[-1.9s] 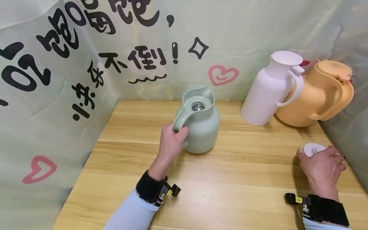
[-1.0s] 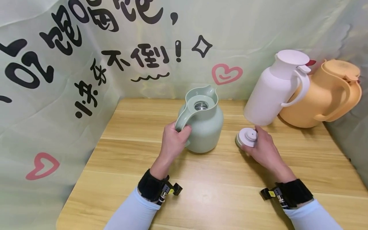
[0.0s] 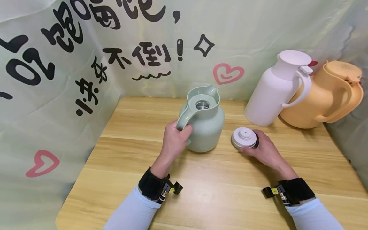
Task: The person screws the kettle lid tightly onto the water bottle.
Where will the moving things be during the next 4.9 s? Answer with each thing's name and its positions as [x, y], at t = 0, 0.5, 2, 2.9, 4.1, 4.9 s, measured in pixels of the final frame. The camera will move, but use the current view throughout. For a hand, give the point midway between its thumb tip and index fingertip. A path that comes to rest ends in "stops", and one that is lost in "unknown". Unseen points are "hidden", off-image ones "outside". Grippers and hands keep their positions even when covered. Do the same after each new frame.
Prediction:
green and white kettle lid: [244, 139] [248, 129] [235, 76] [203, 96] stops
left hand: [190, 131] [191, 131] [196, 134] [205, 139] stops
right hand: [250, 140] [256, 131] [248, 69] [201, 90] [201, 95] [206, 96]

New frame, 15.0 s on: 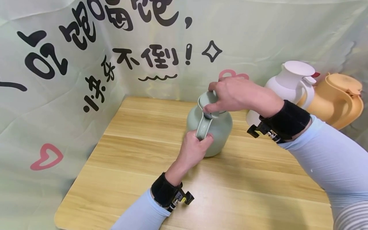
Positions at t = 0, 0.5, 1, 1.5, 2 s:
pale green thermos kettle: [210, 128] [209, 128] [208, 127] [209, 127] [210, 118]
green and white kettle lid: [212, 102] [213, 103] [211, 103] [212, 101] [217, 93]
left hand: [211, 141] [211, 141] [213, 142] [217, 141] [230, 130]
right hand: [212, 102] [215, 103] [214, 103] [221, 103] [221, 118]

